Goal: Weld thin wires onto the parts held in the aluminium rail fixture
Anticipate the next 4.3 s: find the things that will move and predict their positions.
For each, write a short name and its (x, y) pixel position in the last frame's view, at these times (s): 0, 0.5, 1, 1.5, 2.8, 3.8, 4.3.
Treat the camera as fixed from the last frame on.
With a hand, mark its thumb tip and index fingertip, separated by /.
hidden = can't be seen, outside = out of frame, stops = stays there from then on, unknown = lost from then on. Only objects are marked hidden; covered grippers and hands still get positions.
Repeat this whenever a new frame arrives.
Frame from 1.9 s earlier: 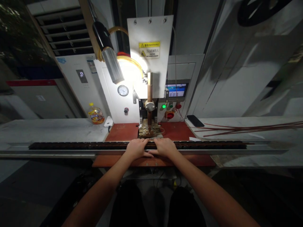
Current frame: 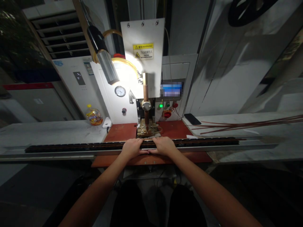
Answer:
long aluminium rail fixture with dark parts: (134, 148) (132, 147) (134, 147) (129, 147) (134, 146) (125, 147) (123, 148)
left hand: (148, 152)/(143, 142) (147, 152)/(143, 141) (146, 153)/(143, 141) (142, 152)/(138, 142) (142, 152)/(139, 141) (138, 152)/(137, 140) (152, 159)/(150, 137)

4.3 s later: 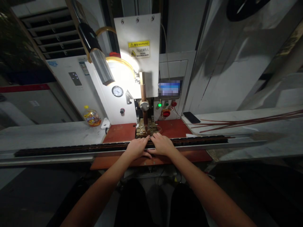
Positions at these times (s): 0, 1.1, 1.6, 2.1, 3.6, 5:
long aluminium rail fixture with dark parts: (122, 149) (119, 149) (116, 150) (112, 149) (114, 149) (112, 148)
left hand: (152, 159)/(149, 137) (148, 153)/(146, 138) (148, 152)/(146, 139) (143, 152)/(141, 139) (152, 152)/(148, 140) (147, 151)/(144, 141)
right hand: (147, 151)/(151, 141) (151, 151)/(155, 141) (150, 151)/(155, 141) (151, 152)/(154, 141) (152, 150)/(157, 140) (153, 151)/(157, 140)

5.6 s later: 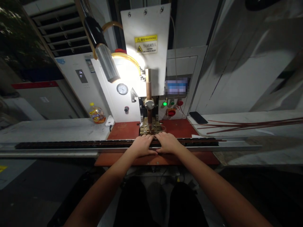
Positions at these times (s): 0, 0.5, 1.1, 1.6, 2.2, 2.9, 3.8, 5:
long aluminium rail fixture with dark parts: (115, 146) (113, 146) (105, 146) (105, 146) (105, 146) (103, 147) (101, 147) (100, 146)
left hand: (157, 154)/(154, 137) (158, 156)/(154, 134) (151, 152)/(148, 136) (152, 151)/(148, 136) (153, 151)/(149, 138) (155, 154)/(152, 136) (154, 152)/(149, 138) (151, 152)/(148, 139)
right hand: (156, 151)/(156, 139) (154, 152)/(154, 139) (160, 152)/(163, 140) (160, 152)/(161, 139) (150, 151)/(153, 141) (155, 151)/(156, 139) (158, 152)/(162, 141) (157, 153)/(160, 141)

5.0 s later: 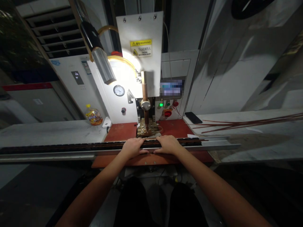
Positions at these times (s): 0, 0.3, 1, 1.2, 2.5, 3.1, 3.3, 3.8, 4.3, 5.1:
long aluminium rail fixture with dark parts: (97, 148) (97, 148) (89, 150) (89, 149) (90, 149) (85, 150) (85, 150) (86, 149) (85, 150) (82, 150)
left hand: (148, 153)/(145, 140) (148, 153)/(143, 141) (143, 152)/(139, 141) (142, 152)/(139, 141) (154, 152)/(152, 140) (152, 152)/(149, 140) (151, 151)/(148, 140) (151, 151)/(149, 138) (151, 151)/(147, 142) (148, 151)/(145, 141)
right hand: (154, 153)/(157, 142) (152, 152)/(157, 142) (154, 153)/(155, 141) (152, 153)/(154, 140) (152, 153)/(154, 140) (157, 154)/(158, 141) (157, 154)/(158, 142) (155, 153)/(158, 141) (150, 155)/(151, 142) (150, 153)/(152, 141)

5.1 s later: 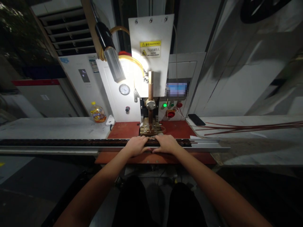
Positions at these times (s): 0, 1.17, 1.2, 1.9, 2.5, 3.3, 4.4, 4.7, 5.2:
long aluminium rail fixture with dark parts: (88, 144) (85, 145) (85, 145) (84, 145) (84, 144) (84, 145) (84, 145) (83, 145) (72, 144)
left hand: (151, 149)/(148, 140) (158, 150)/(154, 137) (158, 150)/(155, 138) (157, 152)/(152, 140) (157, 152)/(152, 140) (157, 152)/(152, 140) (157, 153)/(152, 140) (156, 152)/(152, 139) (144, 149)/(141, 139)

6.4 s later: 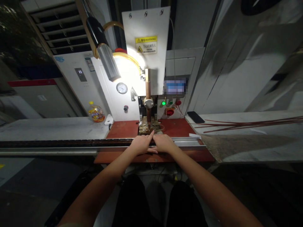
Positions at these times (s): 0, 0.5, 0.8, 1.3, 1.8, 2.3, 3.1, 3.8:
long aluminium rail fixture with dark parts: (67, 146) (61, 146) (58, 146) (57, 146) (51, 147) stops
left hand: (157, 152)/(154, 131) (155, 154)/(151, 136) (150, 151)/(146, 139) (150, 149)/(150, 135) (145, 150)/(145, 137) (145, 150)/(144, 138) (155, 154)/(152, 137) (145, 150)/(142, 137)

